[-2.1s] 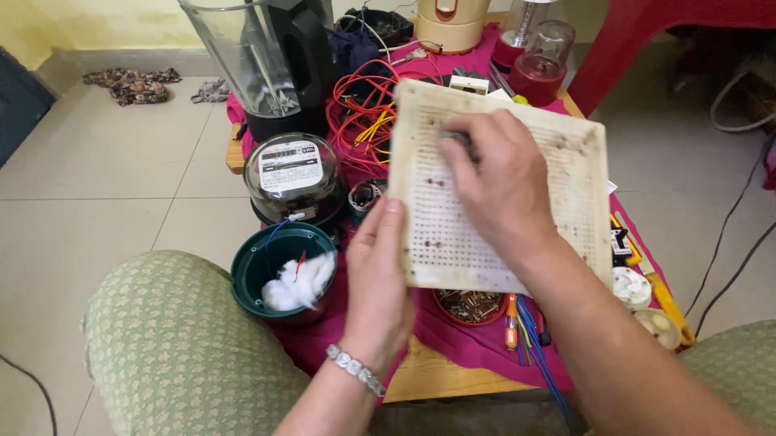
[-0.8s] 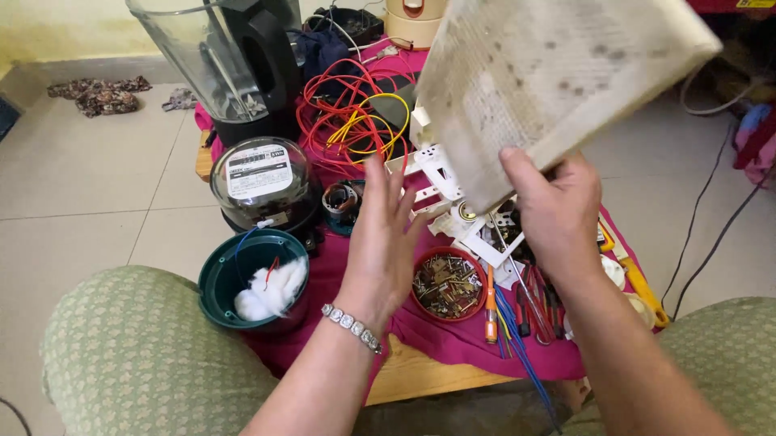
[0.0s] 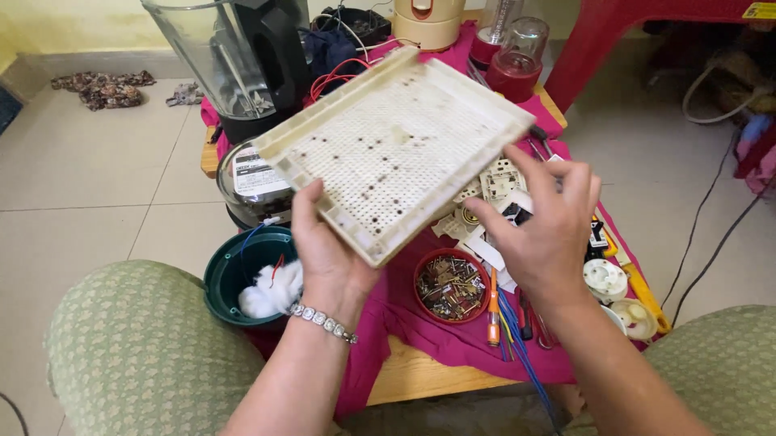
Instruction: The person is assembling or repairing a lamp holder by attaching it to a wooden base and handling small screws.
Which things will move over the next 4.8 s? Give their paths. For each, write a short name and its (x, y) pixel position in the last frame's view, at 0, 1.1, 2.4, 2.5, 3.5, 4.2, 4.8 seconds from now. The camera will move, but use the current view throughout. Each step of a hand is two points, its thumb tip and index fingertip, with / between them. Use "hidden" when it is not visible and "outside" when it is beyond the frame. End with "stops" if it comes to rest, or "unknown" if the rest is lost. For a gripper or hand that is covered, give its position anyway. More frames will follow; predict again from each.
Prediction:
cream perforated plastic board: (394, 151) (446, 134) (465, 177) (470, 176) (447, 208) (488, 156) (424, 124)
left hand: (319, 185)/(335, 168) (311, 178)/(337, 170) (488, 216)/(434, 165) (503, 223)/(448, 166) (479, 166)/(430, 122) (520, 240)/(515, 204) (355, 187)/(350, 166)
right hand: (464, 201)/(509, 144) (494, 177)/(493, 166) (542, 156)/(524, 173) (547, 158)/(526, 169) (525, 177)/(504, 196) (567, 155)/(542, 167) (544, 143)/(538, 162)

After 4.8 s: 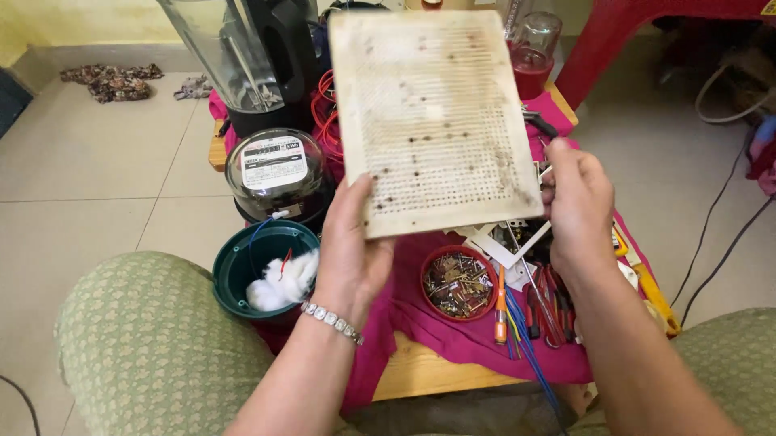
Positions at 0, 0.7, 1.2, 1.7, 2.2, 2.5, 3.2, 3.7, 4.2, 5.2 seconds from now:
cream perforated plastic board: (434, 121) (443, 148) (452, 153) (469, 155) (429, 186) (436, 169) (523, 261) (479, 263) (474, 229) (477, 233)
small grey scrubbing wad: hidden hidden hidden hidden (560, 164) (548, 185) hidden hidden (505, 159) (469, 155)
left hand: (364, 183)/(359, 161) (500, 209)/(465, 160) (515, 152)/(493, 105) (405, 183)/(406, 179) (380, 213)/(386, 204) (378, 210)/(388, 197) (389, 211)/(414, 218) (404, 225)/(418, 231) (384, 204)/(398, 212) (394, 199)/(412, 214)
right hand: (555, 142)/(548, 161) (557, 167)/(512, 169) (566, 168)/(519, 176) (588, 163)/(536, 168) (553, 168)/(560, 143) (552, 174)/(536, 171) (591, 203)/(578, 209) (614, 165)/(599, 135) (503, 184)/(496, 160) (474, 163)/(477, 159)

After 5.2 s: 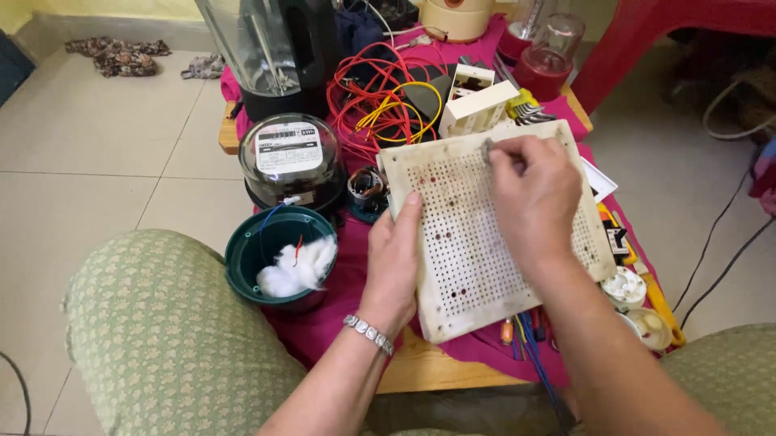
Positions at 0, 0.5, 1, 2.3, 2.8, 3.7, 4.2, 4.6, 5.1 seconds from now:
cream perforated plastic board: (493, 230) (496, 220) (499, 226) (500, 236) (487, 224) (477, 227) (474, 206) (471, 211) (476, 202)
small grey scrubbing wad: (490, 150) (469, 160) (447, 171) (439, 178) (441, 173) (482, 170) (446, 198) (491, 180) (423, 204)
left hand: (410, 191)/(427, 207) (403, 184)/(422, 204) (409, 183)/(429, 206) (390, 188)/(423, 224) (386, 182)/(414, 219) (375, 185)/(413, 212) (366, 174)/(406, 204) (365, 177)/(403, 209) (372, 175)/(404, 207)
right hand: (494, 158)/(498, 155) (421, 193)/(420, 184) (454, 174)/(445, 161) (421, 179)/(425, 174) (419, 171)/(427, 170) (469, 169)/(472, 165) (438, 193)/(435, 192) (478, 181)/(483, 177) (410, 205)/(413, 201)

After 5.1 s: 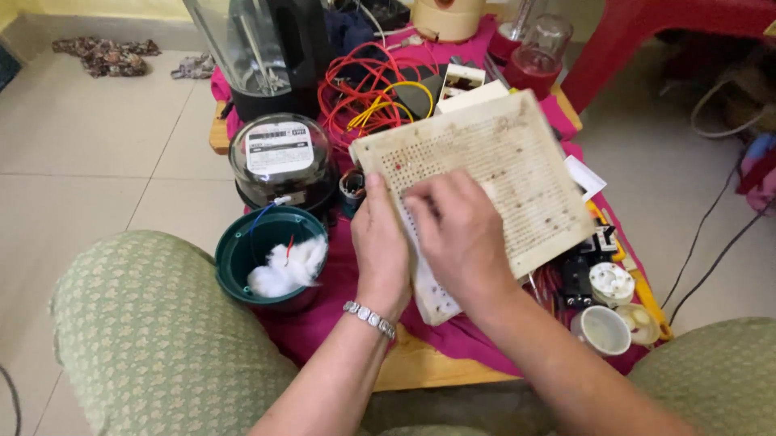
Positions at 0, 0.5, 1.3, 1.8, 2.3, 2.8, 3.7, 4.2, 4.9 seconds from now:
cream perforated plastic board: (474, 200) (472, 218) (482, 226) (481, 235) (439, 133) (437, 92) (427, 77) (414, 79) (402, 88)
small grey scrubbing wad: (422, 201) (526, 135) (513, 132) (508, 138) (654, 134) (528, 225) (523, 220) (522, 220) (476, 220)
left hand: (372, 171)/(403, 204) (367, 174)/(405, 208) (378, 177)/(412, 213) (383, 183)/(415, 219) (333, 164)/(375, 154) (356, 126)/(380, 135) (380, 98)/(393, 109) (372, 92)/(379, 105) (462, 204)/(462, 206)
right hand: (409, 202)/(412, 198) (518, 133)/(517, 134) (501, 133)/(507, 131) (491, 140)/(497, 135) (665, 129)/(672, 131) (533, 213)/(532, 210) (526, 209)/(525, 208) (526, 210)/(524, 210) (482, 219)/(486, 208)

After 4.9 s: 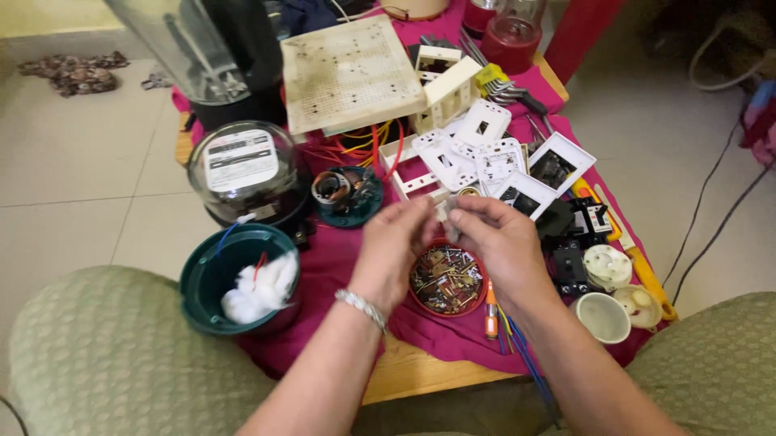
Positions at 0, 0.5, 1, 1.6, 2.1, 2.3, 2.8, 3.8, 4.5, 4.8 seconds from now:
small grey scrubbing wad: (444, 214) (404, 248) (445, 250) (434, 254) (615, 216) (656, 243) (640, 235) hidden hidden hidden
left hand: (427, 199)/(428, 201) (396, 244)/(396, 235) (437, 259)/(434, 248) (421, 255)/(424, 251) (395, 271)/(405, 281) (405, 283)/(402, 273) (413, 288)/(407, 271) (414, 289)/(407, 274) (415, 305)/(401, 276) (391, 287)/(376, 261)
right hand: (449, 214)/(454, 200) (400, 275)/(409, 218) (435, 273)/(442, 228) (440, 266)/(443, 233) (625, 218)/(631, 215) (658, 247)/(678, 248) (643, 235)/(656, 245) (574, 238)/(576, 230) (471, 304)/(475, 297) (428, 261)/(431, 255)

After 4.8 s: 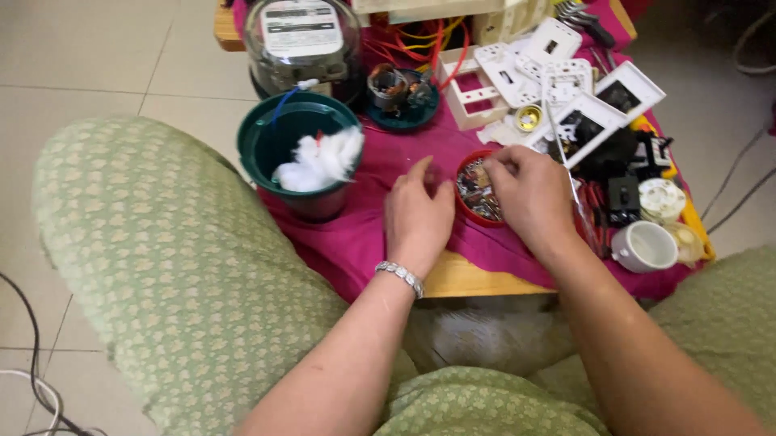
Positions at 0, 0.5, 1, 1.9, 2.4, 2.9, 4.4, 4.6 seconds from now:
red bowl of screws: (485, 189) (485, 189) (485, 189) (485, 189) (501, 193) (435, 146) (429, 122) (429, 122)
round green base with copper motor coil: (401, 98) (404, 98) (425, 113) (434, 204) (428, 201) (416, 202) (490, 183) (489, 173)
left hand: (450, 187)/(433, 163) (425, 170)/(403, 157) (394, 154)/(398, 154) (412, 166)/(403, 187) (410, 171)/(396, 189) (403, 169)/(391, 185) (460, 159)/(445, 157) (453, 162)/(438, 153)
right hand: (490, 168)/(491, 165) (433, 109)/(435, 116) (463, 122)/(464, 121) (550, 216)/(547, 222) (538, 212)/(539, 194) (474, 156)/(473, 141) (507, 168)/(510, 160) (512, 158)/(516, 152)

